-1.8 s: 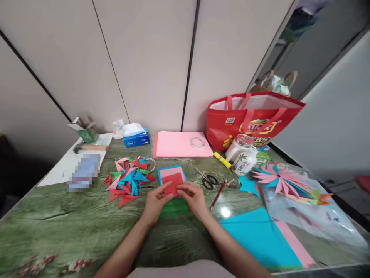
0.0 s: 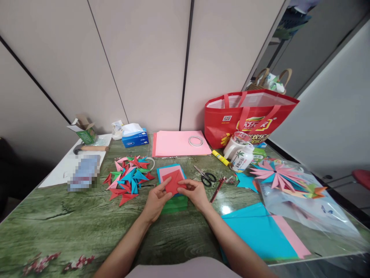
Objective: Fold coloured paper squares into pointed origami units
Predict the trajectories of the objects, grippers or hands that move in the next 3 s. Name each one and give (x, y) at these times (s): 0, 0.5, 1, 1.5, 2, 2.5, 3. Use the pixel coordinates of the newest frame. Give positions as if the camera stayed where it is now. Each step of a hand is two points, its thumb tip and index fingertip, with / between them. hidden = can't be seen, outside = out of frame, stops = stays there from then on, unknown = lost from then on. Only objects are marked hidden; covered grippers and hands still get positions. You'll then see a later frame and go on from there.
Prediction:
red origami paper: (172, 183) (172, 183) (173, 187) (172, 183) (170, 183) (169, 185) (174, 193)
left hand: (174, 194)/(171, 177) (175, 195)/(174, 182) (174, 196)/(173, 183) (174, 194)/(171, 181) (171, 193)/(170, 179) (171, 193)/(167, 175) (170, 188)/(174, 186)

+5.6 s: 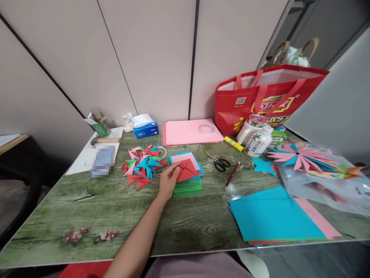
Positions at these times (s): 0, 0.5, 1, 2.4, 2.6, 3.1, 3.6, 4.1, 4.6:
red origami paper: (186, 171) (183, 168) (180, 165) (184, 176) (182, 175) (177, 162) (180, 162) stops
left hand: (179, 169)/(181, 163) (183, 173)/(180, 163) (179, 170)/(175, 160) (183, 171)/(178, 157) (180, 171)/(181, 163) (174, 166)/(172, 159) (175, 168)/(174, 161) stops

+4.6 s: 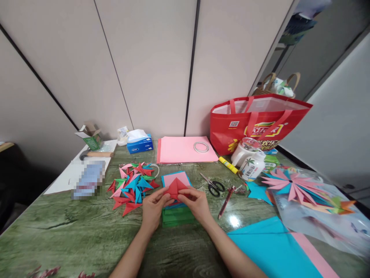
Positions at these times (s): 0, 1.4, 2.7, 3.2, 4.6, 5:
red origami paper: (176, 188) (179, 191) (177, 194) (177, 193) (176, 191) (176, 196)
left hand: (170, 196)/(168, 188) (174, 200)/(172, 187) (177, 202)/(177, 192) (178, 202)/(177, 192) (171, 195)/(170, 185) (174, 197)/(174, 189)
right hand: (179, 197)/(178, 194) (180, 198)/(178, 195) (179, 203)/(177, 196) (178, 201)/(178, 200) (182, 200)/(183, 191) (180, 196)/(183, 188)

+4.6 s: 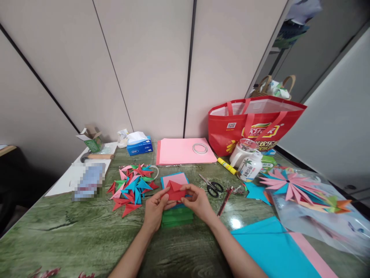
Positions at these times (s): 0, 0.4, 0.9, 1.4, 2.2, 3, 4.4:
red origami paper: (175, 192) (175, 197) (173, 200) (168, 202) (174, 212) (176, 216) (173, 207)
left hand: (169, 196)/(169, 186) (173, 197)/(173, 190) (172, 196)/(174, 193) (169, 194)/(172, 196) (180, 207)/(177, 214) (180, 209)/(178, 217) (174, 198)/(171, 208)
right hand: (181, 200)/(182, 192) (179, 196)/(182, 188) (178, 194)/(179, 195) (177, 203)/(168, 194) (174, 200)/(173, 202) (175, 200)/(174, 197) (174, 202)/(176, 203)

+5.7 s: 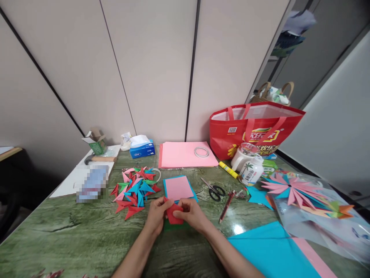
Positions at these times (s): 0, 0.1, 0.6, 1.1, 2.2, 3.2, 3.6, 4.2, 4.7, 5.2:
red origami paper: (174, 213) (175, 212) (175, 211) (173, 211) (174, 204) (174, 206) (173, 207) (174, 207) stops
left hand: (174, 200)/(171, 209) (173, 199)/(172, 206) (177, 203)/(176, 208) (175, 201)/(176, 205) (174, 201)/(171, 194) (172, 201)/(173, 198) (173, 200)/(174, 202) stops
right hand: (172, 213)/(181, 214) (174, 212)/(179, 212) (174, 210)/(180, 212) (176, 201)/(183, 213) (177, 201)/(179, 198) (177, 202)/(176, 200) (178, 202)/(176, 203) (176, 204)/(176, 201) (176, 205)/(179, 201) (177, 205)/(178, 203)

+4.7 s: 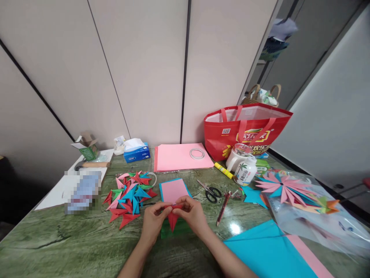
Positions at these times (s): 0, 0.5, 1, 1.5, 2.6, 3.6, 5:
red origami paper: (172, 216) (172, 215) (171, 216) (171, 217) (172, 214) (177, 214) (173, 208)
left hand: (173, 208)/(173, 205) (173, 208)/(172, 206) (172, 207)/(171, 206) (172, 208)/(172, 209) (174, 208)/(173, 211) (182, 216)/(180, 222) (174, 206)/(176, 205)
right hand: (173, 210)/(176, 206) (174, 211)/(176, 208) (175, 209)/(174, 205) (175, 210)/(175, 211) (175, 208)/(175, 208) stops

